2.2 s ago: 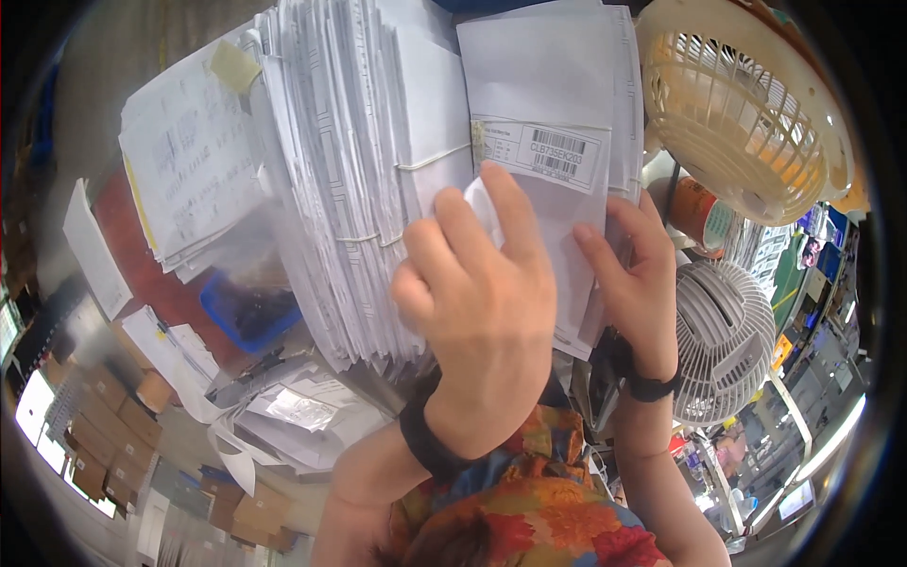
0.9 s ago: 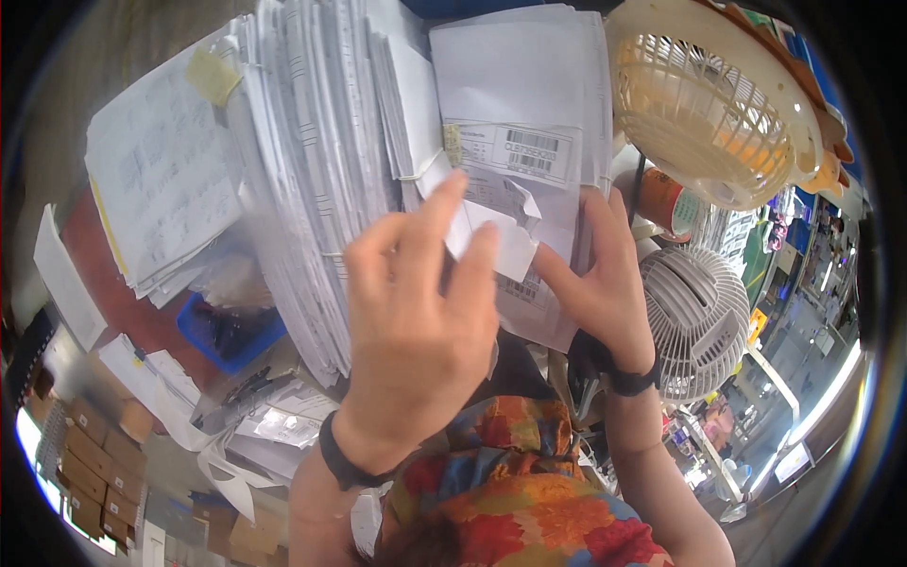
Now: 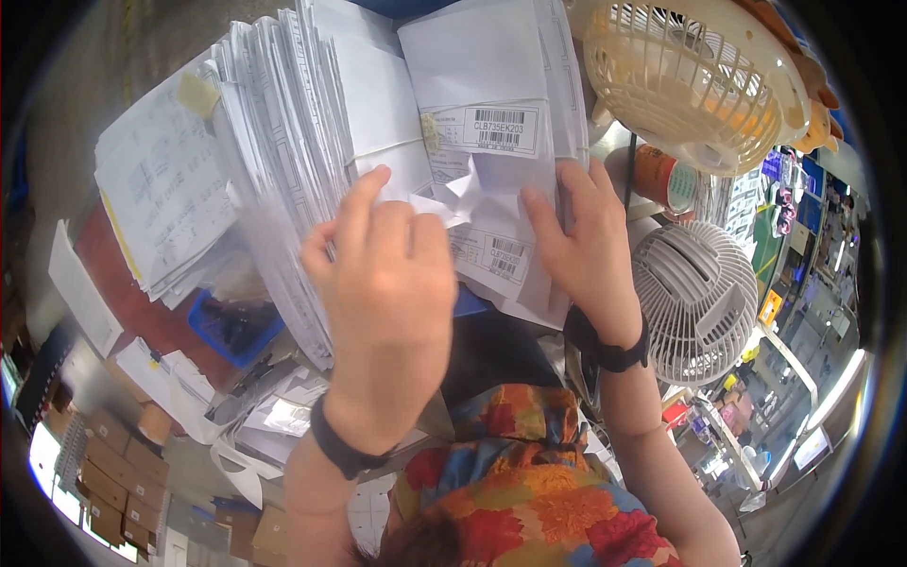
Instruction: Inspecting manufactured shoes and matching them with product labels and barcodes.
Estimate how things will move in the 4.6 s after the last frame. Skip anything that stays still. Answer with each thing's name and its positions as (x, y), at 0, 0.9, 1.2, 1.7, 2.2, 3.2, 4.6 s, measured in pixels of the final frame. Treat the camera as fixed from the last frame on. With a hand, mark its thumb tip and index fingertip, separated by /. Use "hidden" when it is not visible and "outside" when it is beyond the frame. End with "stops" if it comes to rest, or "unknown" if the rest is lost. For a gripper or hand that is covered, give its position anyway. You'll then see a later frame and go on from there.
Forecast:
stack of white barcode sheets: (493, 156) (491, 150) (491, 150) (489, 130) (499, 115) (690, 477) (709, 283)
left hand: (428, 249)/(430, 237) (435, 239)/(431, 234) (423, 236)/(415, 238) (394, 205)/(385, 187) (380, 178)/(357, 147) (670, 518)/(688, 485) (705, 300)/(704, 280)
right hand: (518, 210)/(551, 180) (505, 214)/(490, 199) (520, 210)/(512, 194) (517, 190)/(552, 147) (428, 183)/(476, 147) (658, 525)/(675, 511) (682, 404)/(678, 400)

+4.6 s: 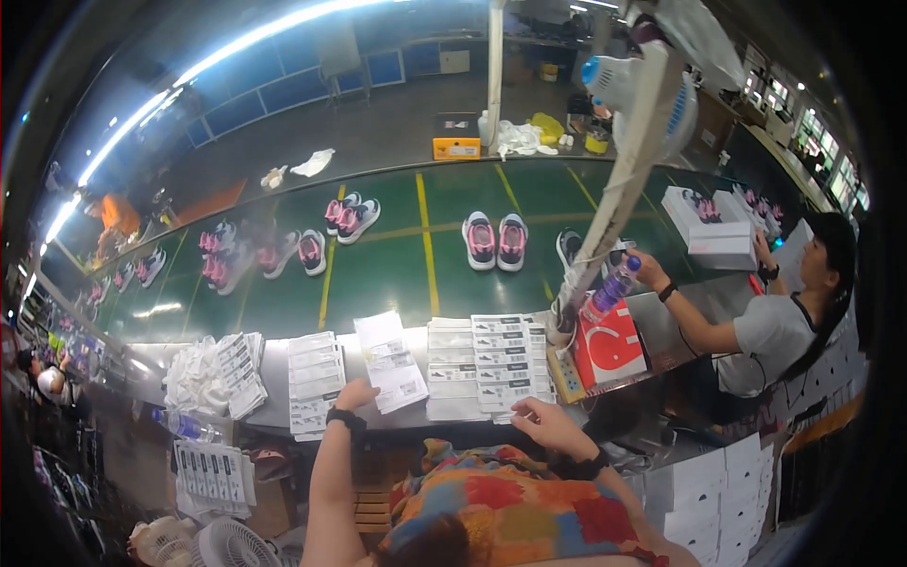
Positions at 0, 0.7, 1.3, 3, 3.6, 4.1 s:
stack of white barcode sheets: (391, 360) (396, 353) (404, 370) hidden (370, 343) (370, 343)
pair of navy and pink sneakers: (493, 241) (493, 241) (527, 246) (394, 377) (444, 323) (464, 289)
left hand: (388, 388)/(378, 380) (360, 305)/(353, 283) (406, 351)/(404, 319) (355, 358)/(370, 328) (374, 288)/(379, 281) (316, 378)/(299, 380)
right hand: (522, 422)/(526, 417) (520, 486)/(529, 491) (513, 262)/(528, 249) (415, 352)/(397, 328) (455, 299)/(457, 289) (393, 342)/(397, 335)

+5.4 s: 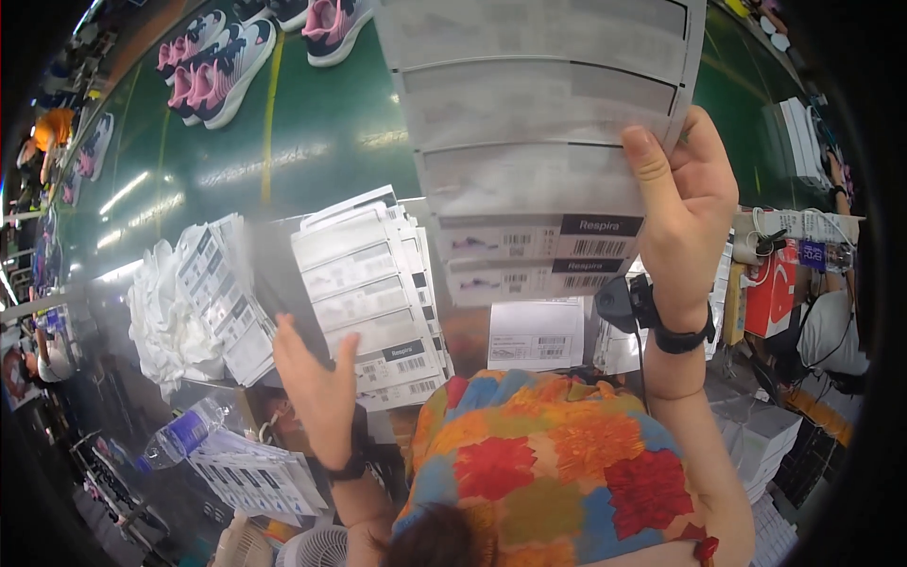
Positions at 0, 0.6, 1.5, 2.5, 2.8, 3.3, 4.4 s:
pair of navy and pink sneakers: hidden outside outside outside outside (557, 214) (569, 252)
pair of navy and pink sneakers: (337, 26) (337, 26) (337, 26) outside (394, 10) (408, 49) (408, 49)
nearly empty label backing sheet: (546, 142) (540, 302) (410, 224) (356, 253) stops
shoe product sticker: (539, 281) (494, 352) (674, 223) (751, 116) stops
shoe product sticker: (539, 238) (459, 290) (389, 335) hidden hidden hidden hidden
left hand: (328, 335)/(288, 320) (443, 352)/(445, 329) (331, 325)/(346, 312) (573, 80)/(555, 23) (404, 55)/(393, 25) (541, 265)/(509, 199) (523, 182)/(512, 186)
right hand: (630, 124)/(632, 107) (528, 289)/(510, 264) (741, 204)/(738, 188) (634, 40)/outside outside (563, 334)/(581, 292) (564, 195)/(561, 199)

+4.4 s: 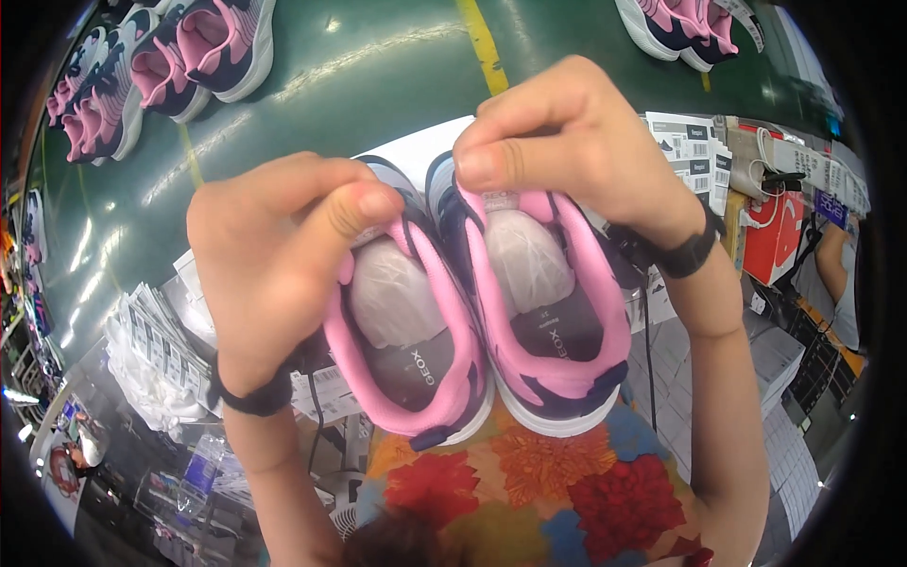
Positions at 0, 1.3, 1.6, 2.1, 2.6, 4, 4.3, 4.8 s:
pair of navy and pink sneakers: (475, 291) (454, 4) outside stops
nearly empty label backing sheet: (232, 330) (232, 330) (232, 330) (246, 333) (233, 375) (215, 423) outside outside
full sheet of shoe labels: hidden hidden hidden hidden hidden (412, 374) (424, 418) (425, 402)
shoe product sticker: hidden hidden hidden (335, 361) hidden (361, 365) (381, 415) (419, 443)
left hand: (384, 191)/(375, 192) (319, 46)/(311, 4) (283, 249)/(257, 214) (274, 349)/(261, 342) (263, 391)/(254, 366) (335, 432)/(290, 389) (331, 464)/(315, 443) (374, 490)/(357, 470)
right hand: (461, 188)/(461, 188) (541, 7)/outside (418, 83)/(428, 39) (326, 363)/(313, 302) (301, 307)/(347, 290) (389, 285)/(375, 255) (338, 485)/(236, 546) (370, 473)/(317, 482)

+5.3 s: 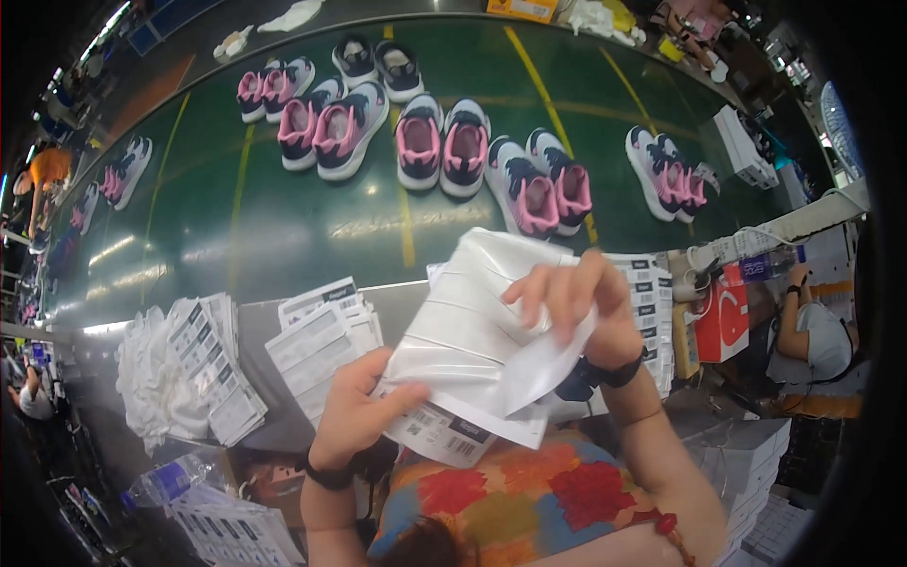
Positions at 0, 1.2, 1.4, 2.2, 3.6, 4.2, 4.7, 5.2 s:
pair of navy and pink sneakers: (442, 145) (442, 145) (442, 145) (442, 145) (442, 145) (442, 145) (515, 147) (524, 150)
pair of black sneakers: (377, 67) (377, 67) (377, 67) (377, 67) (426, 63) (355, 150) (370, 165) (370, 165)
pair of navy and pink sneakers: (332, 128) (332, 128) (332, 128) (332, 128) (385, 130) (253, 171) stops
nearly empty label backing sheet: (461, 333) (647, 322) (742, 400) hidden hidden hidden hidden hidden
full sheet of shoe labels: (451, 437) (484, 299) (365, 301) (321, 361) stops
shoe product sticker: (546, 366) (638, 204) (643, 190) stops
left hand: (422, 391)/(420, 366) (471, 366)/(471, 371) (335, 352)/(346, 354) (272, 186)/(254, 140) (403, 175)/(389, 148) (147, 190)/(148, 164) unknown
right hand: (577, 323)/(583, 308) (635, 358)/(631, 329) (714, 396)/(716, 390) (728, 392)/(729, 392) (433, 63)/(445, 52) (361, 161)/(367, 135) (511, 195)/(514, 153) (502, 168)/(517, 148)

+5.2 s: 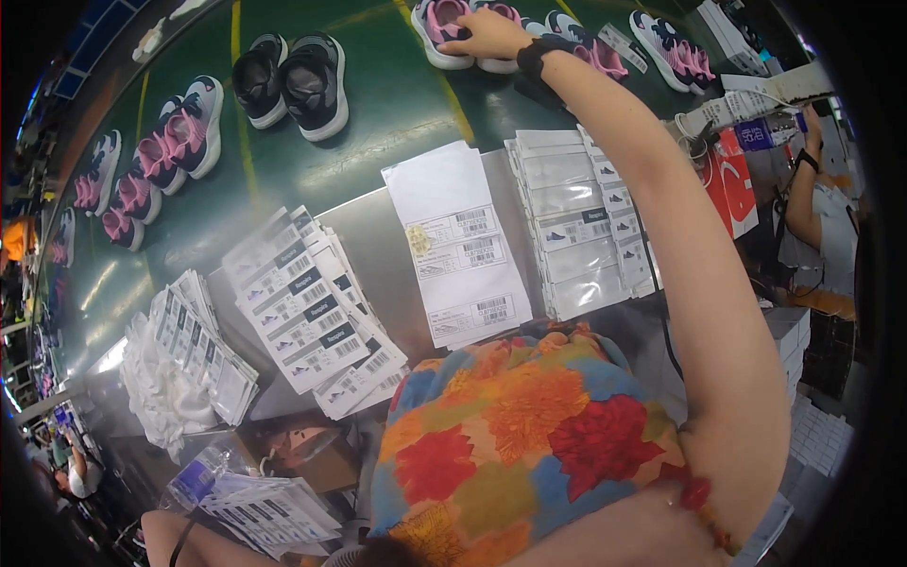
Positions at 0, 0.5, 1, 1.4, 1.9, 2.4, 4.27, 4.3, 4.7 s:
pair of navy and pink sneakers: (468, 31) (477, 156) (440, 230) (453, 233) (450, 243) (508, 273) (455, 162) (444, 143) (449, 74)
right hand: (445, 51)/(458, 30) (464, 266)/(493, 223) (499, 276)/(503, 246) (523, 231)/(508, 199) (517, 257)/(507, 236) (505, 181)/(502, 192) (590, 198)/(554, 170) (593, 159)/(545, 144) (492, 71)/(493, 42)

